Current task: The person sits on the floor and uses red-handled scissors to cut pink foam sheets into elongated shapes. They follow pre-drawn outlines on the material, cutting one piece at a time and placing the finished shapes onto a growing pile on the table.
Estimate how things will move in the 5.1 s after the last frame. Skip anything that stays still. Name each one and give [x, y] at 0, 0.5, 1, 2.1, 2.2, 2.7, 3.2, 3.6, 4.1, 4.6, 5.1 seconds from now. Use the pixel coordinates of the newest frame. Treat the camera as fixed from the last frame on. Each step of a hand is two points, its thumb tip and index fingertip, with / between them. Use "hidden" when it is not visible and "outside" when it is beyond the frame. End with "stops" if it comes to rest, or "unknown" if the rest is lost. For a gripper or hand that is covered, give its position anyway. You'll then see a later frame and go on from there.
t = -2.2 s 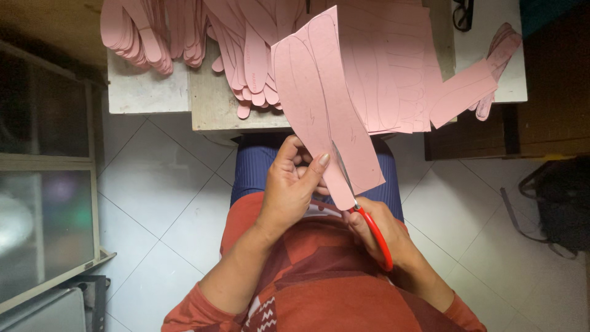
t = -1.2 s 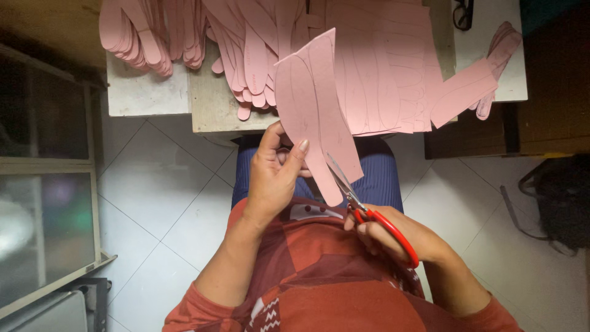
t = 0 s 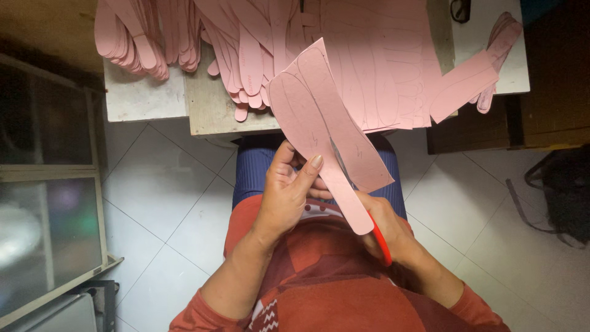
red-handled scissors: [371, 221] [378, 234] [386, 242] [368, 212] [369, 210] [359, 191] [367, 205] [371, 194] [373, 194] [373, 191] [375, 162]
pink paddle-shaped foam piece: [313, 148] [312, 149] [318, 159] [320, 176] [327, 183] [337, 187] [336, 186] [348, 191] [351, 192] [346, 190] [349, 180]
pink foam strip with drawn outline: [342, 122] [341, 132] [343, 134] [340, 149] [343, 151] [353, 153] [354, 154] [367, 149] [371, 147] [366, 146] [380, 114]
left hand: [318, 157]/[318, 143] [316, 151]/[313, 136] [320, 154]/[317, 144] [311, 159]/[310, 145] [317, 164]/[316, 150] [323, 166]/[322, 154] [319, 159]/[316, 147] [327, 155]/[323, 134] [332, 157]/[327, 134] [329, 151]/[328, 133] [344, 128]/[346, 114]
right hand: [351, 211]/[334, 193] [349, 212]/[351, 218] [349, 216]/[351, 218] [362, 231]/[347, 216] [359, 230]/[344, 214] [352, 213]/[343, 203] [355, 214]/[347, 205] [359, 204]/[350, 188] [355, 201]/[350, 184] [360, 193]/[358, 200] [364, 176]/[348, 168]

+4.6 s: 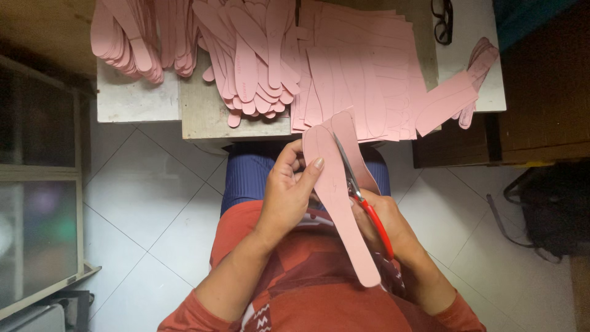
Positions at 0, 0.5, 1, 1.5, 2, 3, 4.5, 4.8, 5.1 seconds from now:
red-handled scissors: [361, 200] [364, 172] [362, 169] [362, 150] [362, 86] [356, 163] [366, 194] [356, 183] [364, 187]
pink paddle-shaped foam piece: [336, 198] [339, 189] [338, 185] [334, 172] [329, 105] [309, 186] [283, 201] [278, 161] [284, 172]
pink foam strip with drawn outline: [356, 155] [367, 127] [365, 126] [370, 115] [362, 51] [321, 81] stops
left hand: [320, 159]/[319, 142] [335, 138]/[337, 125] [334, 136]/[336, 122] [338, 122]/[339, 110] [338, 52]/[341, 44] [335, 133]/[335, 118] [307, 148]/[321, 138] [330, 155]/[321, 119] [333, 157]/[331, 132]
right hand: [349, 201]/[347, 209] [353, 185]/[338, 177] [355, 178]/[346, 174] [352, 161]/[349, 164] [351, 90]/[349, 115] [348, 173]/[337, 156] [362, 199]/[363, 214] [355, 187]/[344, 203] [365, 196]/[340, 190]

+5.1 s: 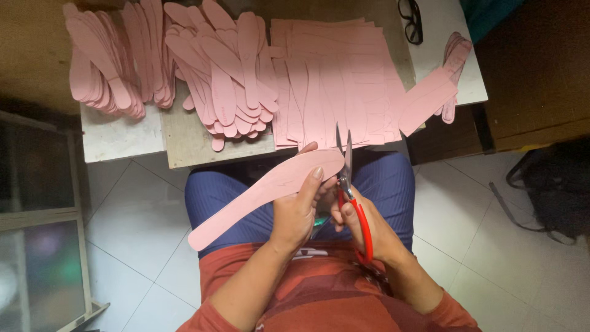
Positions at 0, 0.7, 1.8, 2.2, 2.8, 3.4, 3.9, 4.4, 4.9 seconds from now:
red-handled scissors: [349, 196] [342, 203] [340, 205] [338, 203] [336, 207] [339, 207] [341, 214] stops
pink paddle-shaped foam piece: [269, 189] [250, 180] [249, 196] [245, 190] [238, 175] [239, 171] [234, 151] [243, 148] [244, 145]
left hand: [315, 169]/[312, 144] [301, 168]/[303, 159] [296, 174]/[292, 155] [294, 172]/[296, 157] [297, 172]/[299, 169] [300, 173]/[305, 172] [291, 170]/[288, 162] [300, 172]/[286, 156] [299, 172]/[287, 155]
right hand: [349, 205]/[328, 200] [342, 213]/[322, 208] [334, 214]/[330, 218] [333, 212]/[336, 223] [332, 219]/[319, 213] [332, 218]/[335, 224] [331, 222]/[343, 229] [329, 223]/[325, 213] [332, 224]/[338, 228]

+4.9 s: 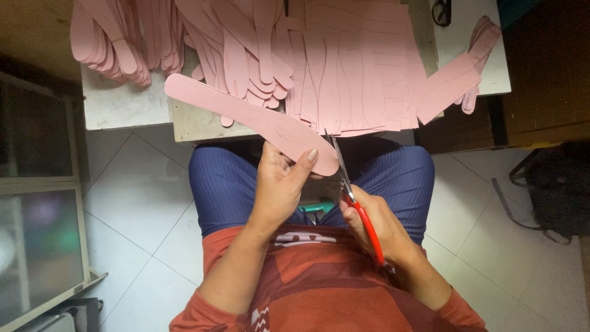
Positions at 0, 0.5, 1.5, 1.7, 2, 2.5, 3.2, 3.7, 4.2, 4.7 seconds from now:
red-handled scissors: [352, 199] [352, 200] [353, 184] [348, 184] [350, 186] [392, 139] [336, 182] [336, 186] [337, 190] [339, 193]
pink paddle-shaped foam piece: [256, 120] [265, 116] [245, 131] [245, 138] [257, 132] [317, 224] [293, 206] [279, 214] [267, 222] [265, 226]
left hand: [312, 152]/[300, 134] [317, 159]/[307, 141] [296, 142]/[303, 138] [295, 144]/[299, 138] [305, 155]/[307, 152] [323, 191]/[330, 174] [302, 156]/[298, 134] [299, 166]/[298, 150] [296, 176]/[297, 164] [297, 178]/[298, 166]
right hand: [344, 208]/[348, 214] [341, 208]/[343, 204] [350, 189]/[343, 205] [346, 190]/[334, 200] [346, 194]/[335, 194] [363, 164]/[352, 174] [331, 196]/[324, 192] [328, 204]/[332, 199] [332, 212]/[338, 202] [333, 212]/[344, 205]

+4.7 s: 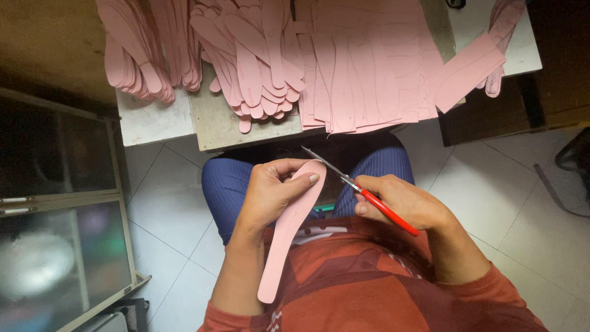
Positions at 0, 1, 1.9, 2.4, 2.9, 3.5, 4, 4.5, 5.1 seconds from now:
red-handled scissors: [359, 189] [341, 181] [361, 161] [365, 157] [365, 164] [382, 165] [375, 192] [370, 207] [369, 207]
pink paddle-shaped foam piece: [288, 226] [303, 192] [265, 43] stops
pink foam strip with drawn outline: [324, 75] [324, 75] [324, 75] [348, 102] [319, 59] [325, 124] [325, 138] [322, 139] [319, 138]
left hand: [314, 177]/[315, 165] [290, 143]/[287, 126] [349, 116]/[325, 81] [343, 134]/[336, 123] [326, 94]/[326, 85] [341, 156]/[332, 132] [338, 163]/[327, 129] [333, 166]/[325, 132] [330, 166]/[323, 133]
right hand: [353, 208]/[364, 201] [337, 185]/[346, 204] [353, 162]/[349, 178] [356, 157]/[351, 174] [357, 165]/[349, 177] [360, 179]/[360, 193] [367, 207]/[358, 197] [366, 225]/[357, 216] [362, 213]/[362, 219]

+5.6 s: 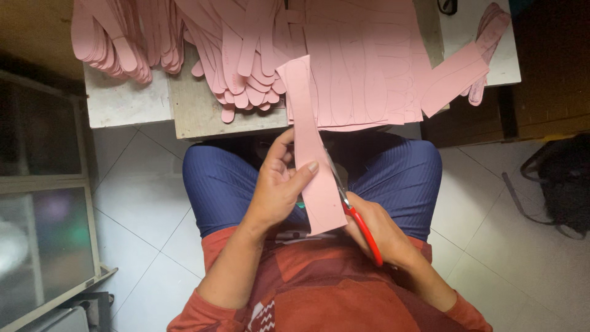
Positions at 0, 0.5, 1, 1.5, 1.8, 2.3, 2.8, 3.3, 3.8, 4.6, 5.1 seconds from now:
red-handled scissors: [348, 205] [356, 213] [355, 211] [361, 218] [365, 226] [366, 233] [349, 187] [350, 186] [356, 201] [352, 186] [359, 199]
pink foam strip with drawn outline: [310, 148] [323, 158] [318, 158] [331, 184] [332, 187] [329, 188] [342, 205] [349, 208] [349, 213] [351, 212] [356, 224]
left hand: [314, 166]/[304, 129] [325, 177]/[318, 140] [316, 166]/[309, 132] [327, 182]/[315, 140] [327, 181]/[314, 138] [317, 161]/[306, 125] [330, 173]/[322, 138] [333, 174]/[320, 138] [335, 178]/[324, 142] [333, 169]/[326, 137] [329, 159]/[323, 136]
right hand: [345, 219]/[338, 207] [350, 216]/[336, 205] [346, 219]/[341, 213] [340, 218]/[330, 196] [339, 221]/[332, 205] [337, 225]/[334, 212] [339, 219]/[336, 201] [340, 214]/[336, 200] [339, 216]/[334, 193] [343, 217]/[340, 209] [340, 207]/[331, 177]

